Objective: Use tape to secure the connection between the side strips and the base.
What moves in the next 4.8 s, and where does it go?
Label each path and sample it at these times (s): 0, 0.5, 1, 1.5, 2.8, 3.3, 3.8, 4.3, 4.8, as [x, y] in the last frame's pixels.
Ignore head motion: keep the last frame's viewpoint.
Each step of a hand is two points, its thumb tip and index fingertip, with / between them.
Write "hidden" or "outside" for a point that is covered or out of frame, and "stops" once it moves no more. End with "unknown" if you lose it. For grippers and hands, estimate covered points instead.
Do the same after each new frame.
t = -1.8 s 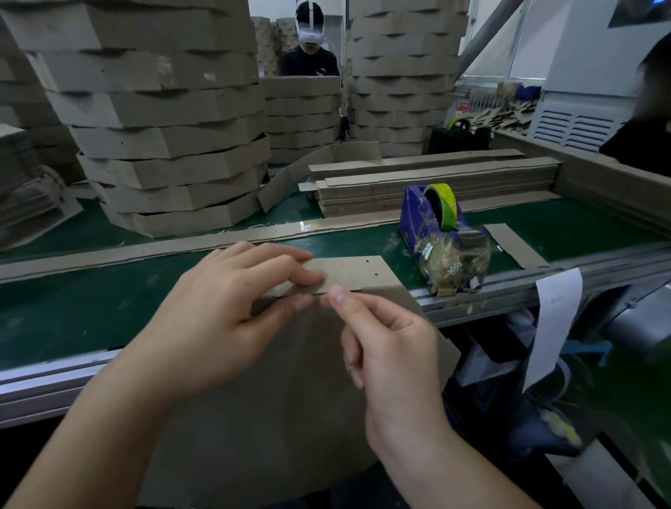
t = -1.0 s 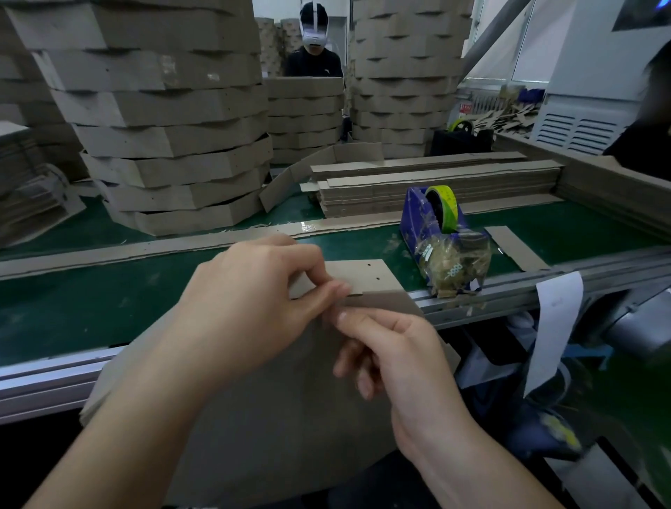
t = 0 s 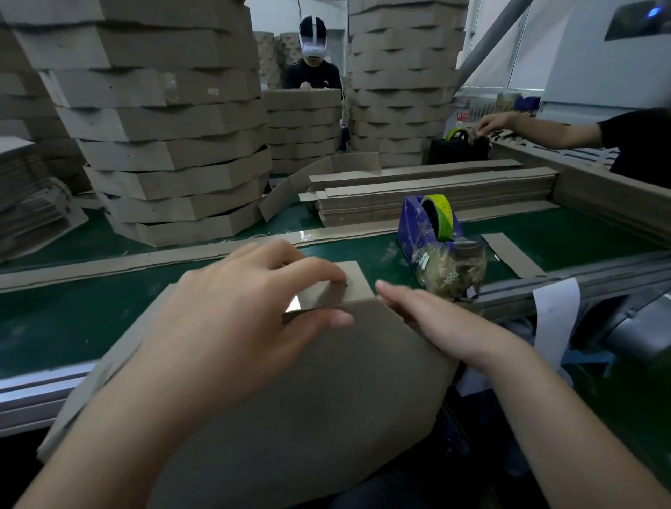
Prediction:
octagonal cardboard tray with side strip: [273, 388] [296, 373] [286, 387] [301, 380] [296, 376] [289, 383] [288, 386] [281, 384] [274, 389]
piece of clear tape: hidden hidden hidden hidden [491, 260] [349, 302] [339, 308] [327, 309] [317, 301]
left hand: [352, 310]/[346, 282] [271, 319]/[279, 274] [304, 318]/[327, 297] [328, 302]/[348, 294] [335, 299]/[352, 296] [331, 298]/[343, 290] [326, 303]/[334, 286] [345, 277]/[328, 295] [338, 300]/[314, 293]
right hand: [369, 282]/[352, 329] [388, 267]/[374, 261] [334, 291]/[327, 281] [469, 214]/[459, 218] [491, 269]/[493, 283] [340, 311]/[351, 313] [344, 299]/[338, 329] [327, 319]/[314, 332] [334, 315]/[343, 352]

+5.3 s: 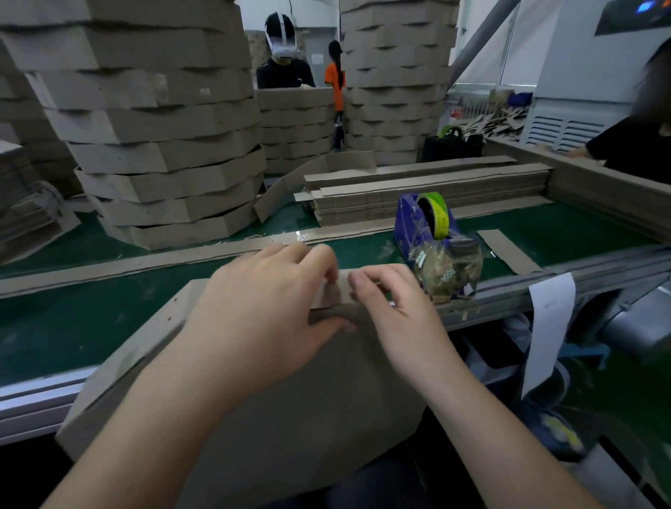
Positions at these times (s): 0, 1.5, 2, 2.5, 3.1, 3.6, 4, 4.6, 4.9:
octagonal cardboard tray with side strip: [267, 394] [280, 383] [276, 382] [279, 375] [277, 366] [278, 376] [276, 382] [270, 387] [261, 386]
piece of clear tape: hidden hidden hidden hidden [469, 248] [346, 308] [329, 312] [326, 317] [313, 306]
left hand: [366, 318]/[335, 276] [270, 319]/[298, 291] [319, 310]/[340, 294] [324, 300]/[344, 288] [326, 296]/[345, 287] [325, 297]/[331, 295] [315, 303]/[325, 287] [351, 306]/[322, 310] [335, 308]/[310, 307]
right hand: [351, 269]/[344, 283] [343, 285]/[340, 285] [357, 268]/[349, 264] [454, 231]/[453, 237] [476, 242]/[478, 246] [359, 316]/[350, 318] [340, 305]/[321, 330] [323, 324]/[318, 355] [345, 316]/[341, 361]

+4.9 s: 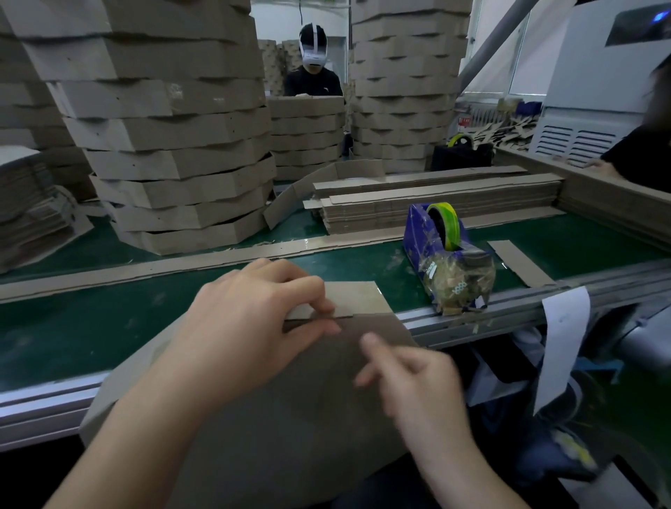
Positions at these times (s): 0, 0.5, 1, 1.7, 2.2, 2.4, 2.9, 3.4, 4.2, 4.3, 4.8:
octagonal cardboard tray with side strip: [273, 399] [258, 408] [308, 386] [297, 392] [293, 395] [293, 392] [295, 390] [286, 397] [288, 399] [286, 400] [286, 391]
piece of clear tape: hidden hidden hidden hidden hidden [476, 242] [447, 277] [334, 324] [340, 336] [341, 336] [309, 311]
left hand: [348, 321]/[322, 319] [359, 343]/[346, 296] [279, 348]/[295, 284] [328, 337]/[348, 315] [327, 330]/[346, 311] [325, 327]/[344, 311] [329, 319]/[341, 309] [322, 322]/[328, 314] [367, 322]/[333, 327] [361, 322]/[335, 328] [333, 362]/[331, 310]
right hand: [357, 328]/[352, 374] [353, 307]/[336, 320] [414, 291]/[400, 290] [380, 290]/[365, 274] [468, 235]/[470, 241] [487, 248]/[487, 249] [451, 274]/[442, 274] [345, 320]/[329, 348] [340, 339]/[327, 358] [346, 337]/[329, 368] [399, 303]/[390, 297]

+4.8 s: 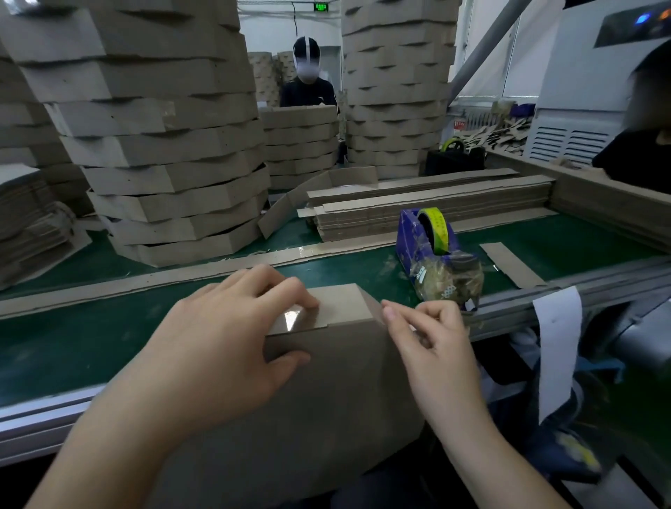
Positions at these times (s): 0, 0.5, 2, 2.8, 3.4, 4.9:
octagonal cardboard tray with side strip: [273, 399] [298, 399] [280, 402] [275, 411] [267, 413] [280, 410]
piece of clear tape: hidden hidden [473, 282] [339, 341] [329, 356] [235, 356]
left hand: [317, 369]/[315, 318] [300, 349]/[309, 291] [339, 324]/[351, 312] [326, 332]/[336, 316] [357, 324]/[326, 328] [267, 383]/[262, 333]
right hand: [382, 309]/[376, 302] [401, 293]/[399, 309] [474, 280]/[474, 293] [349, 332]/[331, 356] [331, 354]/[326, 380] [364, 335]/[342, 339]

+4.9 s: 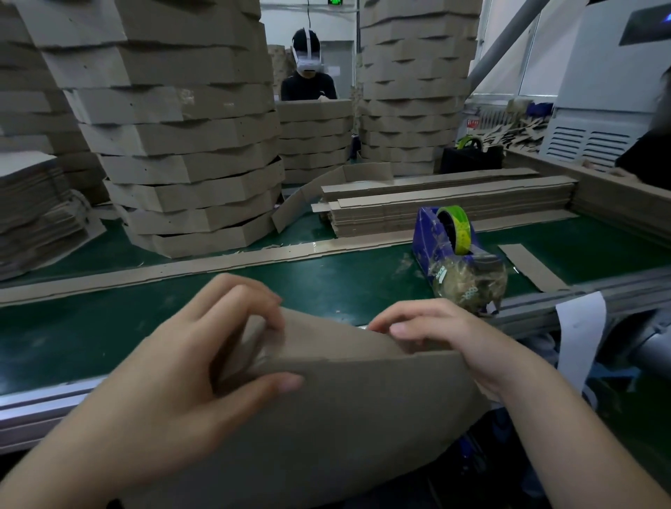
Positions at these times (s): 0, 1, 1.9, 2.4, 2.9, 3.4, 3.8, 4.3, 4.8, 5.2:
octagonal cardboard tray with side strip: [304, 409] [312, 396] [306, 392] [304, 393] [300, 395] [302, 403] [306, 402] [293, 402] [285, 398] [315, 395]
piece of clear tape: hidden hidden hidden [493, 271] [455, 297] [370, 339] [368, 346] [357, 348] hidden hidden
left hand: [295, 381]/[289, 329] [349, 332]/[369, 314] [354, 331]/[373, 316] [352, 326]/[369, 315] [353, 335]/[357, 326] [350, 344]/[353, 331] [369, 326]/[362, 343] [379, 331]/[346, 332] [380, 343]/[364, 304] [300, 355]/[320, 290]
right hand: [389, 335]/[364, 338] [393, 307]/[373, 299] [475, 247]/[487, 256] [498, 276]/[500, 283] [455, 293]/[453, 292] [378, 335]/[374, 362] [374, 337]/[360, 365] [417, 325]/[400, 345] [408, 316]/[396, 309] [415, 304]/[408, 304]

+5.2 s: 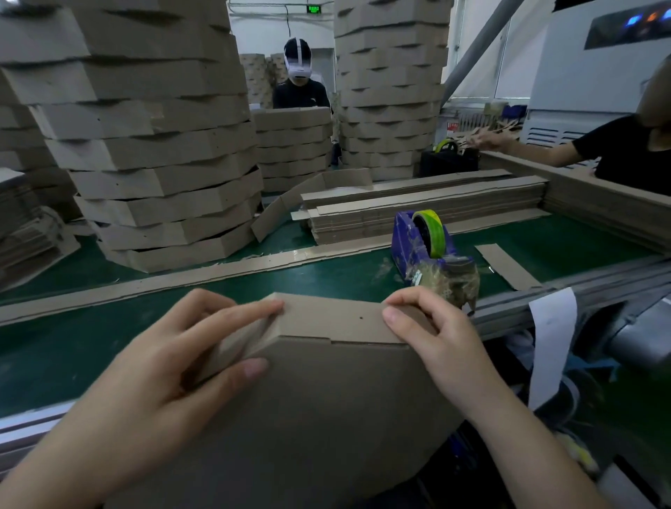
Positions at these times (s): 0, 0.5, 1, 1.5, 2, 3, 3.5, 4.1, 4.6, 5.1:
octagonal cardboard tray with side strip: [283, 409] [278, 417] [275, 417] [274, 413] [269, 409] [237, 431] [230, 427] [200, 436] [198, 429] [201, 426]
piece of clear tape: hidden hidden hidden hidden [472, 294] [320, 347] [304, 346] [285, 354] [260, 336] hidden
left hand: [263, 370]/[285, 303] [343, 360]/[359, 343] [336, 357]/[356, 338] [334, 352]/[356, 335] [333, 343]/[350, 330] [302, 350]/[307, 330] [291, 357]/[302, 317] [302, 325]/[282, 343] [278, 347]/[267, 330] [296, 360]/[303, 307]
right hand: [385, 311]/[379, 311] [383, 311]/[365, 316] [454, 239]/[450, 258] [450, 249]/[460, 251] [477, 294]/[473, 308] [330, 344]/[327, 377] [308, 358]/[314, 383] [286, 372]/[277, 372] [376, 322]/[361, 334] [338, 309]/[329, 332]

